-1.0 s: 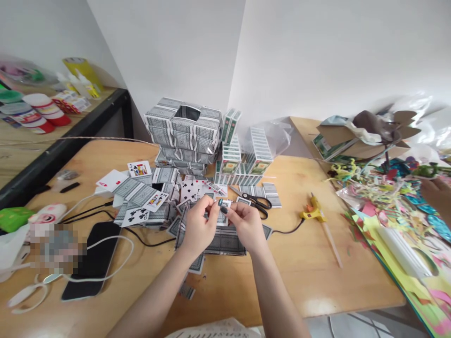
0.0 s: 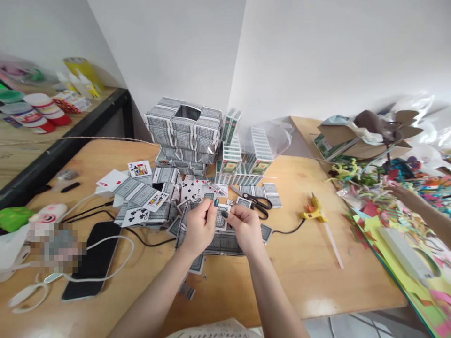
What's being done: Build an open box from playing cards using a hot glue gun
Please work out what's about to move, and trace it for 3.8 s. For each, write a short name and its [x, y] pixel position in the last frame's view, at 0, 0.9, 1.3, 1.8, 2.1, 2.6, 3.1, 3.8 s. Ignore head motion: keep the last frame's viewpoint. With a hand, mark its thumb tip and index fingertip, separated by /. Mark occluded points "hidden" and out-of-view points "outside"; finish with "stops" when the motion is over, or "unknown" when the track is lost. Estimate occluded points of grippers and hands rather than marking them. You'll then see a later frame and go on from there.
small folded playing-card piece: [221, 217] [227, 212] [234, 205] [237, 204] [238, 199] [243, 198] [240, 197] [238, 202]
left hand: [215, 205]/[213, 218] [219, 213]/[213, 226] [229, 206]/[230, 204] [232, 210]/[240, 191] [233, 205]/[241, 188] [224, 206]/[230, 204] [225, 206]/[232, 206] [221, 209]/[233, 207]
right hand: [224, 213]/[230, 223] [233, 211]/[232, 213] [242, 201]/[237, 199] [244, 198]/[239, 198] [240, 211]/[237, 193] [247, 205]/[243, 191] [245, 206]/[242, 192] [240, 205]/[236, 199]

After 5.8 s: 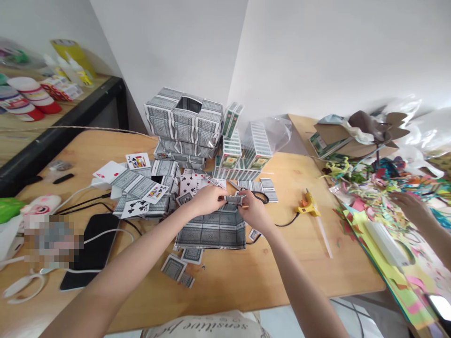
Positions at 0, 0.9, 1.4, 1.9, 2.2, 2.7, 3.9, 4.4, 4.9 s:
small folded playing-card piece: [234, 200] [242, 199] [242, 198] [242, 198] [241, 197] [242, 199] hidden [243, 208] [239, 205]
left hand: [226, 202]/[229, 203] [232, 199]/[239, 198] [232, 200]/[237, 199] [229, 203]/[230, 206] [233, 203]/[233, 205] [227, 208]/[234, 204] [233, 214]/[237, 213] [233, 231]/[240, 191] [232, 226]/[238, 190]
right hand: [241, 208]/[237, 196] [242, 208]/[236, 203] [243, 207]/[237, 203] [242, 209]/[236, 204] [242, 209]/[238, 203] [243, 210]/[238, 204] [242, 210]/[241, 216] [240, 200]/[235, 197] [236, 200]/[236, 199]

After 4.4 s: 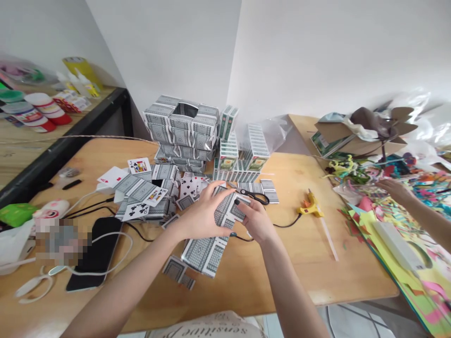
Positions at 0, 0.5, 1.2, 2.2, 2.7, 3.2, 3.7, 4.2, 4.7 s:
small folded playing-card piece: [240, 209] [237, 206] [236, 207] [234, 204] stops
left hand: [229, 232]/[236, 192] [229, 228]/[235, 192] [231, 226]/[231, 191] [230, 224]/[229, 191] [231, 221]/[228, 189] stops
right hand: [236, 201]/[232, 198] [233, 201]/[233, 200] [232, 203]/[233, 203] [229, 199]/[230, 200] [230, 198]/[232, 199] [231, 197]/[233, 199] stops

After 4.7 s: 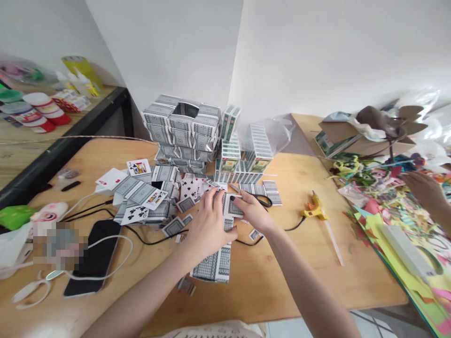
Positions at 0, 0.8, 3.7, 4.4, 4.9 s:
left hand: [232, 226]/[227, 193] [230, 225]/[227, 192] [208, 195]/[212, 187] [205, 200]/[207, 188] [206, 207]/[207, 191]

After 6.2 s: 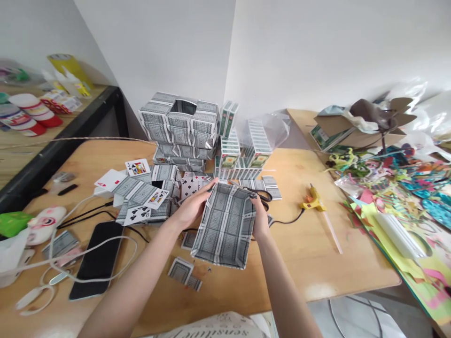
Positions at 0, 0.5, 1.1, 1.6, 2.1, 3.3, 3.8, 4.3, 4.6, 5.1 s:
open box of playing cards: [225, 225] [223, 232] [221, 229] [226, 233] [231, 233] stops
left hand: [211, 193]/[219, 181] [220, 205]/[215, 184] [234, 226]/[224, 176] [225, 205]/[222, 188] [236, 215]/[237, 192] [233, 212]/[234, 192] [231, 212]/[232, 192] [229, 215]/[231, 191] stops
right hand: [252, 199]/[246, 194] [242, 195]/[240, 195] [235, 201]/[232, 200] [239, 199]/[238, 196] [240, 200]/[238, 199] [239, 202]/[239, 205] [237, 200]/[237, 207] [238, 196]/[234, 201] [238, 197]/[241, 206] [240, 196]/[239, 203]

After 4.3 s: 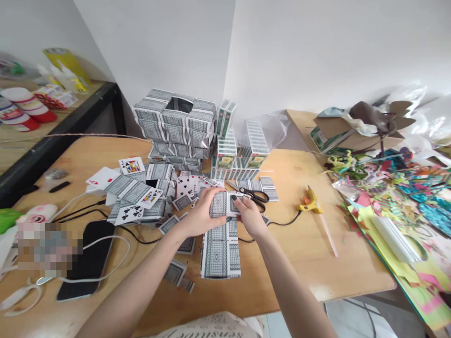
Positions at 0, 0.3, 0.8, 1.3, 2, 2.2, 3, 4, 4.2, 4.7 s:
small folded playing-card piece: [237, 204] [235, 203] [235, 203] [234, 202] [214, 203] [208, 203] [223, 207] [238, 204] stops
open box of playing cards: [222, 235] [222, 234] [224, 234] [223, 235] [232, 234] [227, 235] [229, 240] [217, 234] [219, 238] [219, 242]
left hand: [224, 216]/[226, 192] [223, 220]/[226, 192] [224, 220]/[225, 192] [225, 220]/[224, 192] [219, 211]/[214, 188] [212, 210]/[212, 192] [216, 221]/[211, 189] [219, 209]/[216, 182] [216, 205]/[215, 192] [213, 201]/[217, 195]
right hand: [233, 197]/[229, 202] [234, 199]/[237, 207] [236, 197]/[234, 204] [233, 196]/[232, 204] [216, 196]/[216, 206] [212, 196]/[210, 210] [220, 202]/[220, 205] [233, 198]/[230, 196] [233, 200]/[229, 199] [231, 202]/[228, 202]

